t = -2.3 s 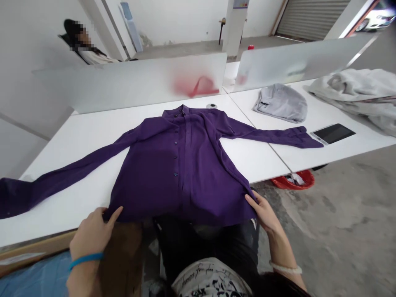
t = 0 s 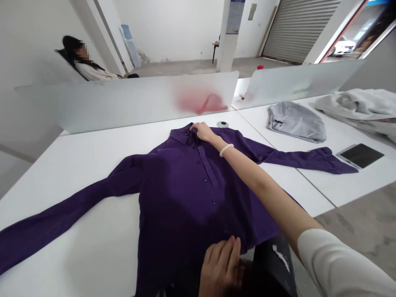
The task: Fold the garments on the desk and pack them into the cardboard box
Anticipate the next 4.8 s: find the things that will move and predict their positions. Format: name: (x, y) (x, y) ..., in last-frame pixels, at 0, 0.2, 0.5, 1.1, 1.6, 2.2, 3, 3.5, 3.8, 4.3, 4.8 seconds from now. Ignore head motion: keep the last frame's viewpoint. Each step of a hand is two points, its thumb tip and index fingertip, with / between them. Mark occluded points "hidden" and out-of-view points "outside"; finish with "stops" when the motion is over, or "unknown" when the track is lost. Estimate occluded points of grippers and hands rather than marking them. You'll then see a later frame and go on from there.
purple long-sleeved shirt: (209, 190) (207, 189) (208, 188) (209, 189) (207, 186) (206, 184) (205, 184) (205, 186) (201, 189) (209, 195) (220, 203)
left hand: (236, 260)/(239, 241) (232, 234)/(234, 224) (232, 233)/(236, 232) (231, 237)/(236, 231) (222, 215)/(225, 208) (219, 208)/(217, 199) (219, 205)/(215, 198) (221, 206)/(223, 206) (229, 218)/(224, 213) unknown
right hand: (197, 131)/(190, 131) (198, 136)/(190, 137) (193, 132)/(190, 133) (186, 133)/(188, 137) (196, 129)/(194, 128) (190, 138)/(188, 141) (188, 135)/(185, 137) stops

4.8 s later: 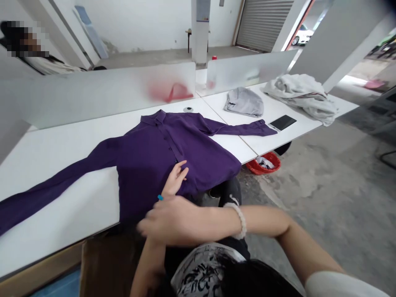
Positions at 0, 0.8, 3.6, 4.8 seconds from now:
purple long-sleeved shirt: (174, 158) (176, 160) (167, 162) (160, 154)
left hand: (186, 168)/(186, 162) (180, 165)/(183, 158) (156, 120)/(157, 119) (205, 175)/(211, 160)
right hand: (160, 221)/(159, 227) (201, 198)/(202, 200) (195, 231)/(181, 214) (248, 122)/(247, 120)

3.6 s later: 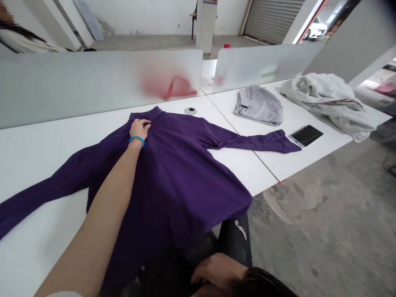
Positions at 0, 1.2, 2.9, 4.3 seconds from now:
purple long-sleeved shirt: (162, 177) (153, 170) hidden (159, 173)
left hand: (149, 125)/(150, 123) (212, 212)/(219, 190) (218, 202)/(220, 184) (155, 148)/(154, 149)
right hand: outside/(176, 282) (265, 134)/(263, 131) unknown

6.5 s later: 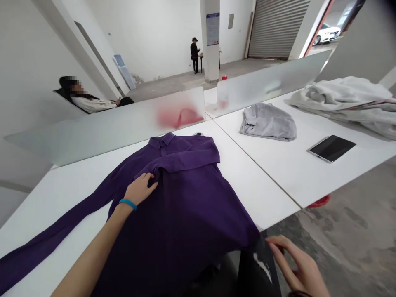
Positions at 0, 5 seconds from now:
purple long-sleeved shirt: (168, 198) (167, 210)
left hand: (155, 182)/(152, 180) outside
right hand: (270, 250)/(265, 246) (136, 188)/(136, 179)

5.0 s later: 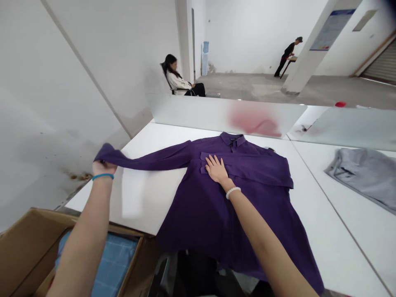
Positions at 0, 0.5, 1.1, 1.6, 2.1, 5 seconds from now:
purple long-sleeved shirt: (228, 198) (230, 197) (230, 194) (229, 190) (229, 189) (230, 206)
left hand: (106, 141)/(111, 137) (227, 179)/(238, 179) (229, 187)/(235, 180) (207, 164)/(205, 162) (192, 160)/(196, 159) (148, 293)/(149, 281)
right hand: (207, 166)/(206, 158) (233, 152)/(228, 151) (233, 155)/(227, 147) (276, 166)/(275, 171) (270, 169)/(273, 162) outside

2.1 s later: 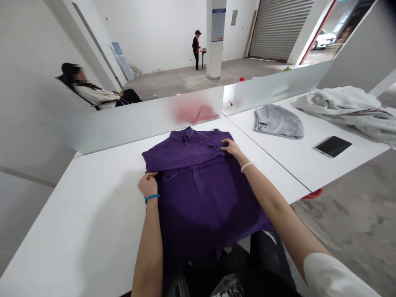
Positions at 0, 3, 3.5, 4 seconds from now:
purple long-sleeved shirt: (199, 183) (205, 199) (201, 184) (197, 171)
left hand: (150, 178)/(155, 174) outside unknown
right hand: (222, 148)/(221, 142) (306, 259)/(308, 274) unknown

